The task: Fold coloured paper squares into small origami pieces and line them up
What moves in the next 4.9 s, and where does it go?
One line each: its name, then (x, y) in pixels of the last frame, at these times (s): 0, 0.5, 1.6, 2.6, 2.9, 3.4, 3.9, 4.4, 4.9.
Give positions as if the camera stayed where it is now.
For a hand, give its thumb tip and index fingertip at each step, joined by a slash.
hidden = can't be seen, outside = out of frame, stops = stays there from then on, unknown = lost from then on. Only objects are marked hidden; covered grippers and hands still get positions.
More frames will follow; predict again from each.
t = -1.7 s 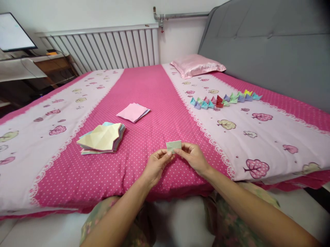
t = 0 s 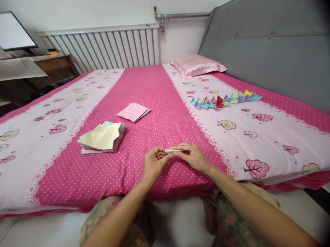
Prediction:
left hand: (174, 155)/(168, 152) (173, 155)/(172, 150) (174, 154)/(173, 156) (178, 156)/(174, 159) (175, 153)/(172, 157) (174, 152)/(176, 160) (176, 155)/(178, 155) (171, 159)/(177, 153) (168, 157)/(172, 148)
right hand: (175, 153)/(169, 149) (175, 152)/(170, 151) (179, 149)/(177, 152) (174, 156)/(174, 154) (174, 157)/(173, 151) (176, 153)/(175, 150) (176, 152)/(170, 150) (170, 164)/(167, 148) (173, 158)/(169, 149)

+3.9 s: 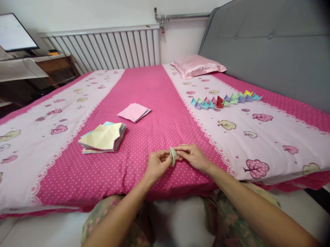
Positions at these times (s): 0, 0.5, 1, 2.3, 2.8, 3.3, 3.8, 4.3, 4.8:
left hand: (177, 155)/(178, 154) (171, 159)/(177, 153) (169, 157)/(173, 148) (180, 156)/(177, 158) (184, 162)/(180, 164) (179, 154)/(177, 157) (173, 153)/(171, 150) (175, 153)/(174, 152) (174, 153)/(173, 151)
right hand: (176, 152)/(170, 150) (171, 164)/(168, 148) (173, 158)/(169, 149) (175, 151)/(174, 152) (176, 151)/(180, 157) (176, 151)/(172, 150) stops

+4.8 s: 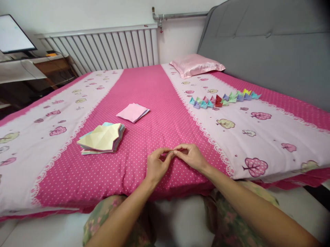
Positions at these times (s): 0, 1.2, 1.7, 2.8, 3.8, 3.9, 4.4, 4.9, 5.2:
light green origami paper: (172, 151) (173, 154) (172, 155) (174, 158) stops
left hand: (173, 153)/(172, 151) (172, 157)/(174, 155) (170, 156)/(173, 156) (164, 155)/(169, 155) (171, 162)/(175, 159) (170, 160)/(175, 156) (169, 156)/(171, 157) (170, 156)/(173, 156) (171, 158)/(175, 157)
right hand: (174, 152)/(172, 152) (174, 154)/(173, 156) (174, 155)/(173, 156) (181, 154)/(179, 154) (180, 163)/(172, 162) (181, 161)/(174, 161) (179, 157)/(178, 156) (175, 157)/(174, 158) (175, 156)/(174, 158)

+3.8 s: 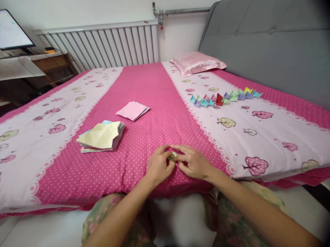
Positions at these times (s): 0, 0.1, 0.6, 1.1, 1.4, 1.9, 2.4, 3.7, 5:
right hand: (180, 162)/(171, 160) (181, 160)/(174, 159) (179, 155)/(178, 155) (175, 156)/(174, 157) (175, 155)/(174, 156) (175, 156)/(173, 157) (180, 156)/(176, 156) (177, 156)/(179, 159) (178, 153)/(177, 157)

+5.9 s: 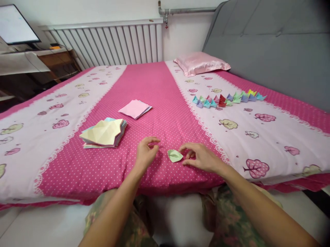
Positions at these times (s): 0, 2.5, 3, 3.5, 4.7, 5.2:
light green origami paper: (175, 156) (267, 97) (269, 101) stops
right hand: (183, 163)/(180, 154) (275, 96)/(272, 96) (274, 108)/(286, 97) (239, 147)/(243, 139) (234, 147)/(241, 140) (235, 148)/(242, 141)

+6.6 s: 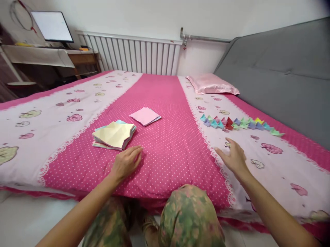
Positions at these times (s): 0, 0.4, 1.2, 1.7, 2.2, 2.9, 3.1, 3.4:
pink paper square: (144, 115) (144, 115) (144, 115) (146, 115) (145, 115) (161, 114) (184, 123) (184, 133)
left hand: (141, 154)/(144, 149) (147, 126)/(150, 122) (145, 125)/(146, 119) (146, 125)/(146, 121) (144, 125)/(146, 121) (155, 122)/(157, 118) (172, 133)/(177, 131) (176, 141)/(180, 141)
right hand: (215, 148)/(225, 139) (184, 128)/(188, 121) (187, 130)/(189, 127) (187, 130)/(189, 127) (186, 130)/(188, 127) (188, 129)/(189, 126) (196, 124)/(197, 123) (202, 121)/(202, 120)

